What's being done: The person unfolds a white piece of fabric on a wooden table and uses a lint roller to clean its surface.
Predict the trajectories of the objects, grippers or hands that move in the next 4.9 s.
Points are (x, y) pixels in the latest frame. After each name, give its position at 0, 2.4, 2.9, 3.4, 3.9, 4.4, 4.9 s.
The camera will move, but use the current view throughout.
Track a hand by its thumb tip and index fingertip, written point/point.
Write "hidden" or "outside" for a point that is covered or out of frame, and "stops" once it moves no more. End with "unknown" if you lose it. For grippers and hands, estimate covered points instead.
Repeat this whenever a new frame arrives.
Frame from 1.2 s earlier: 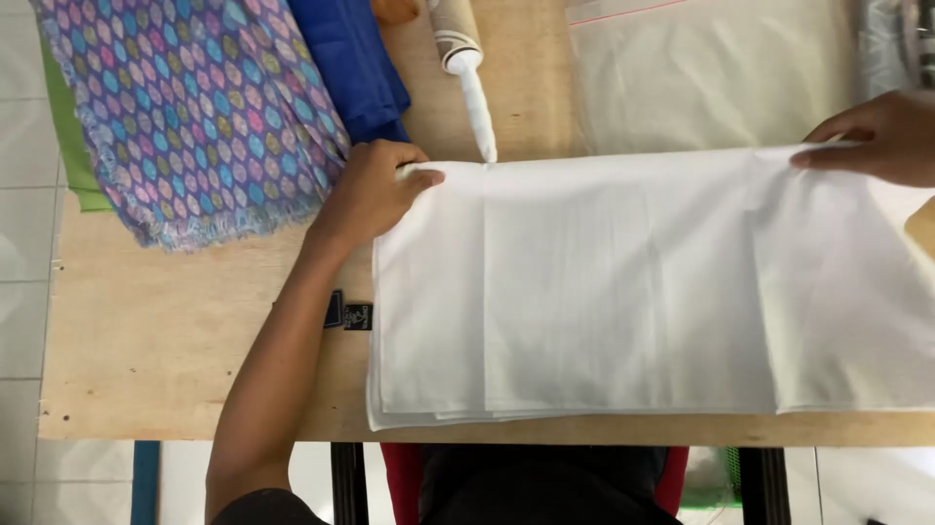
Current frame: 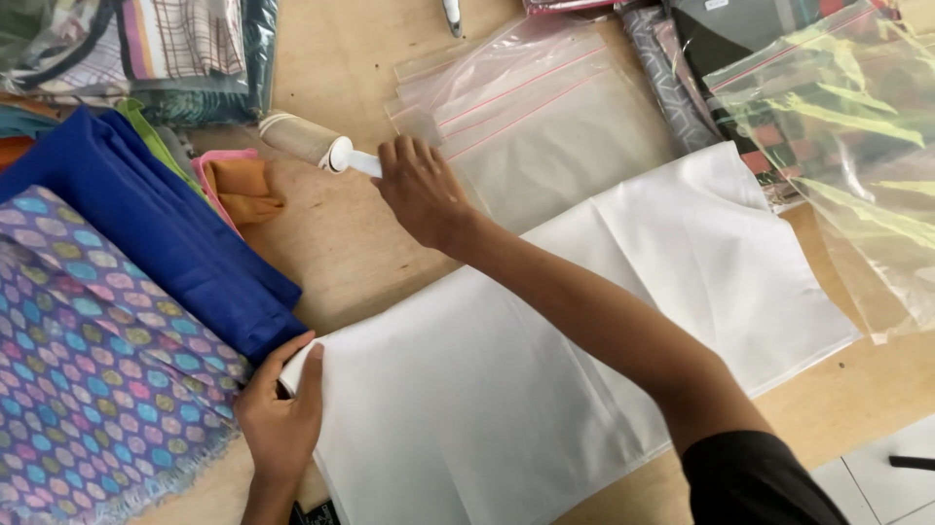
white fabric with dark tag: (555, 365) (547, 290) (565, 295) stops
lint roller with white handle: (333, 150) (405, 219) (405, 219) (353, 198) (499, 477) (450, 451) (445, 423)
left hand: (313, 349)/(311, 336) (438, 515)/(430, 473) (333, 376)/(343, 362) (329, 330)/(338, 293) (330, 327)/(343, 290) stops

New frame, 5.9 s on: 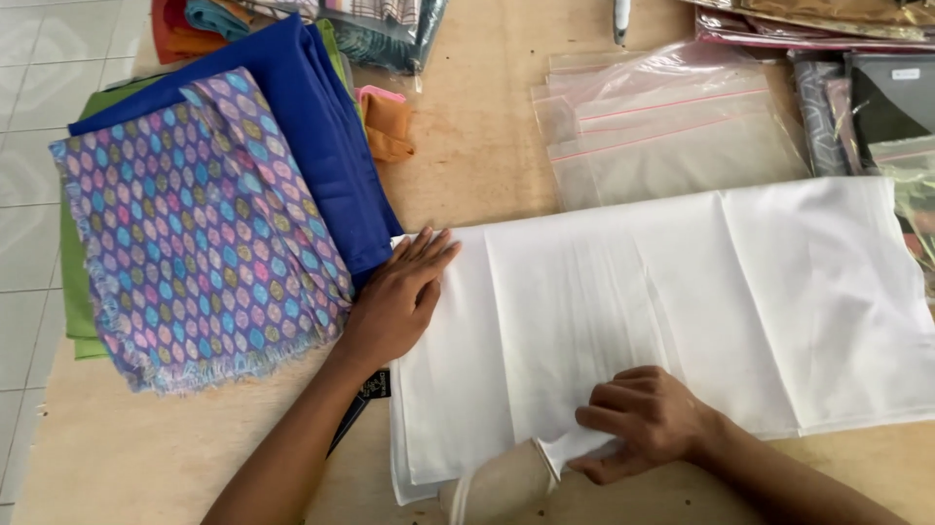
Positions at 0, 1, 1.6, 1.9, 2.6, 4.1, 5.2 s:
lint roller with white handle: (533, 470) (531, 449) (497, 398) (500, 442) (510, 444) (906, 393) (894, 370)
left hand: (437, 276)/(461, 241) (430, 269)/(451, 237) (421, 274)/(452, 242) (442, 272)/(453, 236) (442, 272)/(455, 239) (518, 332)/(503, 266) (516, 365)/(506, 295)
right hand: (571, 451)/(593, 417) (573, 428)/(589, 395) (542, 401)/(565, 372) (547, 426)/(559, 389) (565, 429)/(585, 388) (902, 480)/(934, 461) (908, 449)/outside

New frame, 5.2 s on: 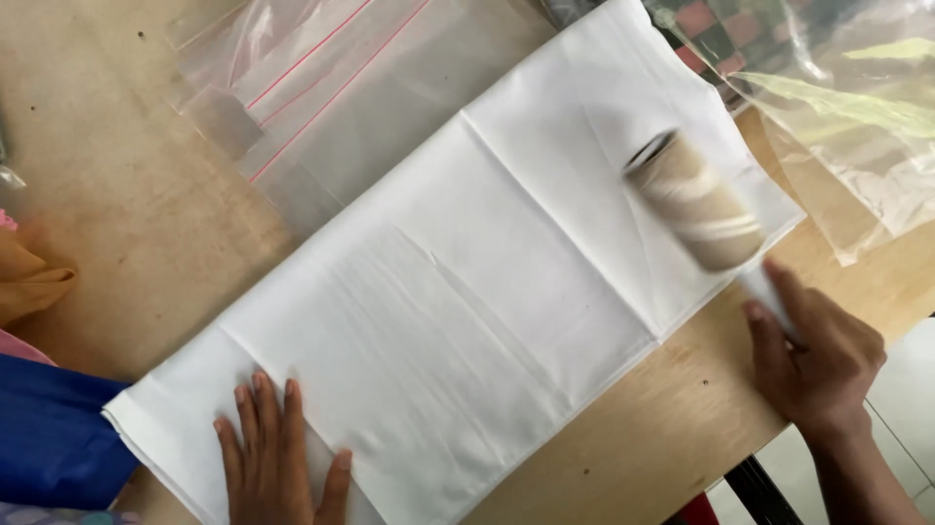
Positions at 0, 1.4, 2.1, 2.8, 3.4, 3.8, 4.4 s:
lint roller with white handle: (716, 226) (750, 360) (900, 283) (744, 168) (748, 13) (687, 0) (619, 78)
left hand: (348, 455)/(288, 390) (343, 482)/(283, 410) (344, 472)/(282, 402) (260, 474)/(194, 407) (255, 424)/(191, 367) (258, 422)/(192, 367) (260, 418)/(193, 363)
right hand: (757, 303)/(772, 271) (749, 345)/(759, 306) (864, 308)/(893, 284) (737, 198)/(755, 155) (757, 125)/(774, 98) (755, 117)/(769, 94) (708, 149)/(717, 132)

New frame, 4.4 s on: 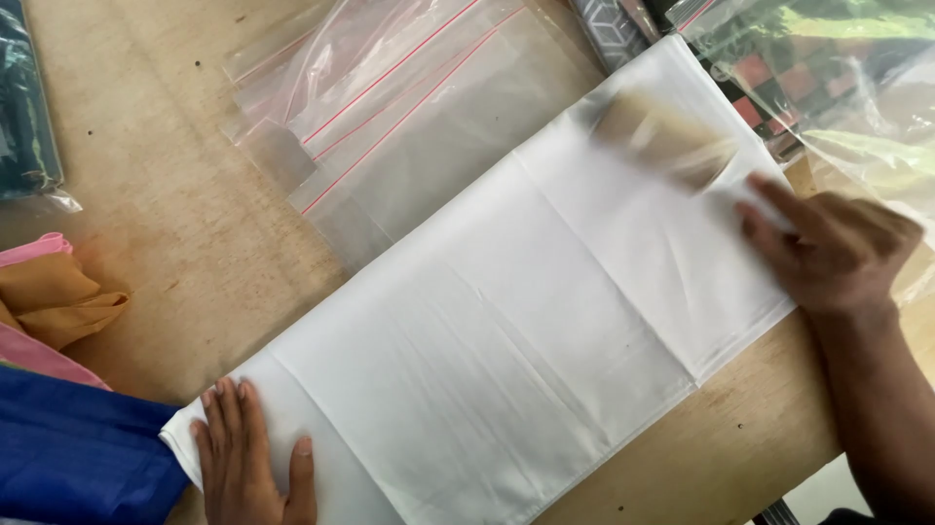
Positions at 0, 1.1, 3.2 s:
lint roller with white handle: (694, 153) (707, 124) (419, 345)
left hand: (303, 441)/(240, 387) (300, 444)/(242, 389) outside
right hand: (752, 196)/(763, 180) (746, 184)/(760, 158) (811, 53)/(833, 52)

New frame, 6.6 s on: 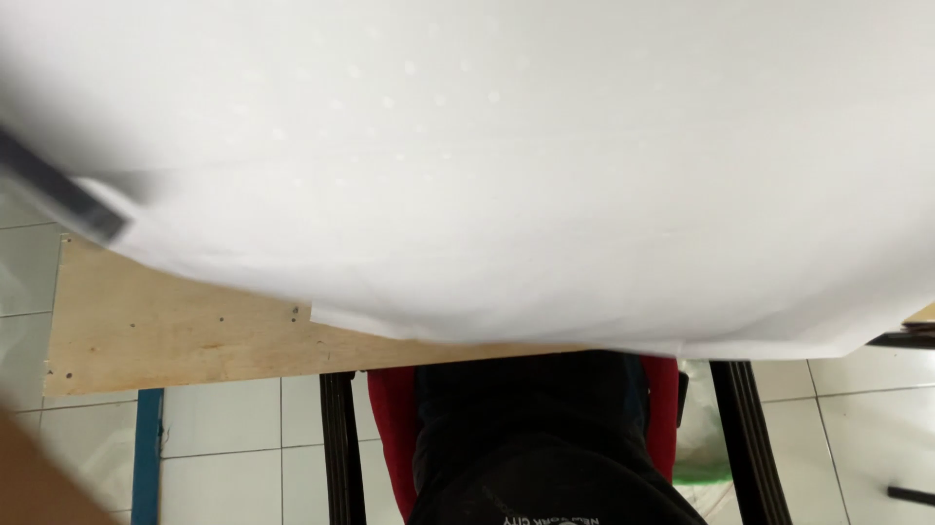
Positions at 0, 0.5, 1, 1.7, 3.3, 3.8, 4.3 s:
white fabric with dark tag: hidden (589, 188) (584, 185) (581, 196) (587, 207) (582, 198) (590, 204)

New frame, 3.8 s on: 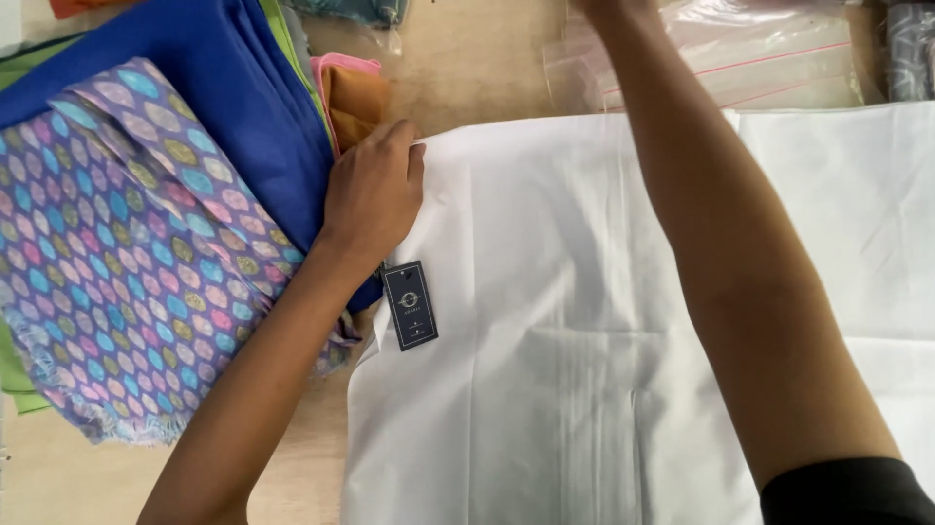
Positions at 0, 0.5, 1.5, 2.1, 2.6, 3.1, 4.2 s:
white fabric with dark tag: (628, 335) (635, 338) (619, 322) (618, 319) (628, 298) (639, 272) (639, 272)
lint roller with grey and white handle: hidden outside (878, 77) (905, 77) (914, 95) (929, 126) (590, 471)
left hand: (418, 150)/(419, 149) (422, 149)/(418, 153) (386, 169)/(384, 170) (395, 151)/(376, 154) unknown

